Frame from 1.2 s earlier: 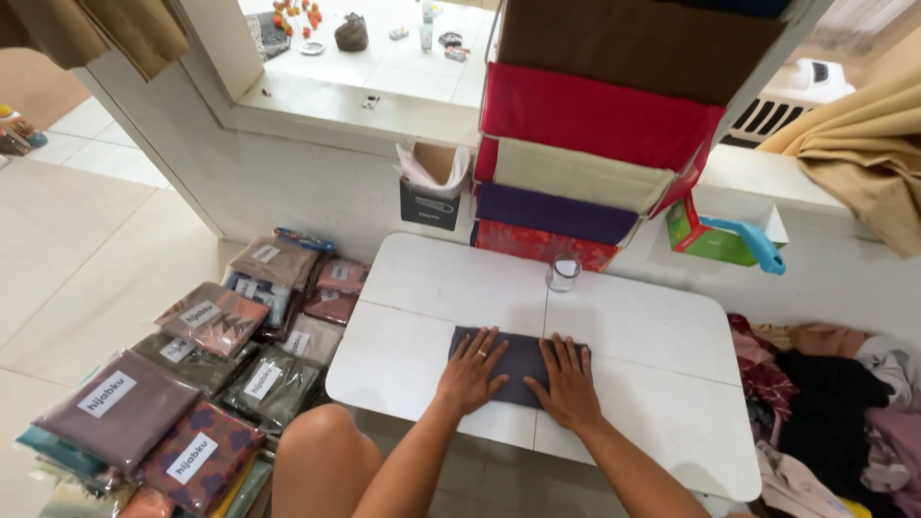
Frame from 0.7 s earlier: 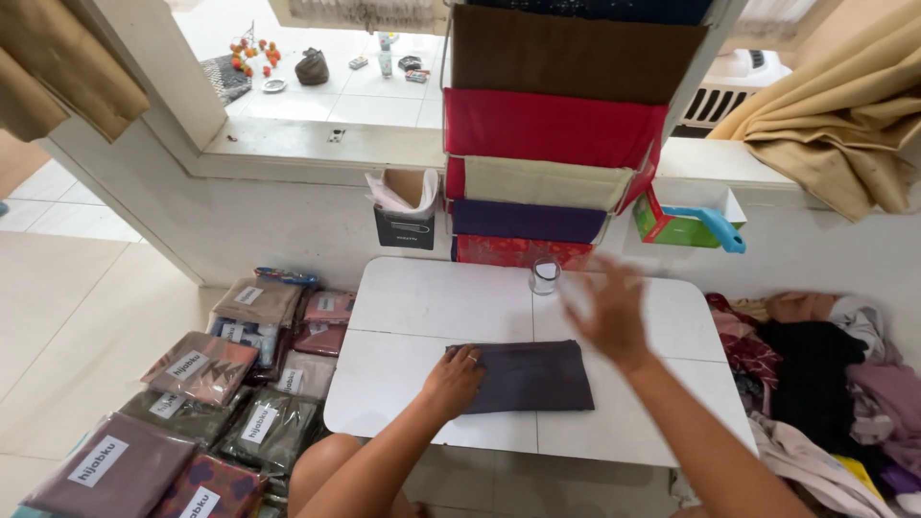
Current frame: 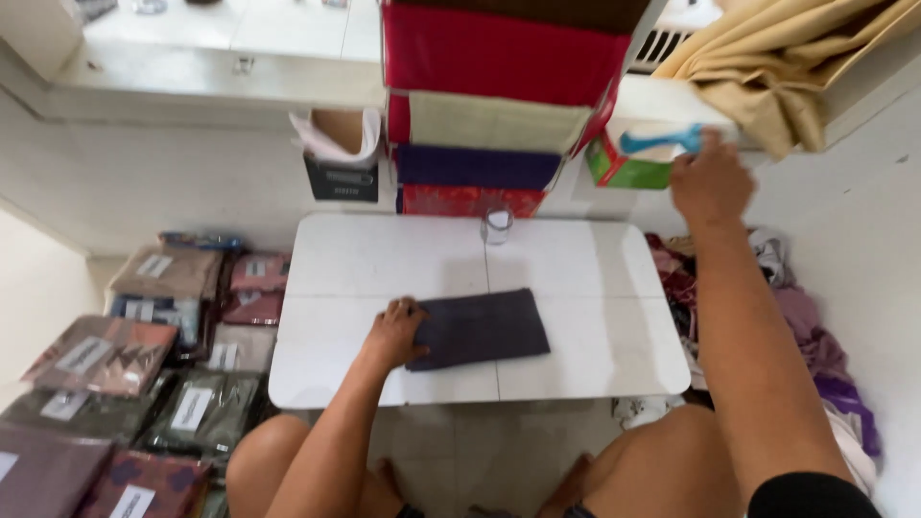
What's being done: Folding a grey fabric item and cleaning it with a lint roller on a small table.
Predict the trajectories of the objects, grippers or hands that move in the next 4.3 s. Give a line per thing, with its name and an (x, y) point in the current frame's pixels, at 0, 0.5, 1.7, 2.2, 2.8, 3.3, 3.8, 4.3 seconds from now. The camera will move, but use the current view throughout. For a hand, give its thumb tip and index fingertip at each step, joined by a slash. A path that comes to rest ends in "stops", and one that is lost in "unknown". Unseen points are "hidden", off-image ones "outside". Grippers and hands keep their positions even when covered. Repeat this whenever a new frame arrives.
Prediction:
blue-handled lint roller: (662, 141) (488, 317) (539, 304) (510, 308) (518, 309) (525, 327) (448, 334) (429, 336)
left hand: (425, 353)/(424, 320) (415, 353)/(413, 313) (428, 361)/(427, 316) (420, 360)/(421, 317) (416, 358)/(415, 315) (413, 350)/(413, 314) (399, 343)/(399, 306) (396, 346)/(394, 306)
right hand: (687, 160)/(703, 136) (510, 311)/(503, 299) (557, 299)/(548, 287) (530, 303)/(519, 291) (544, 309)/(533, 296) (549, 326)/(538, 312) (463, 331)/(452, 318) (451, 330)/(441, 317)

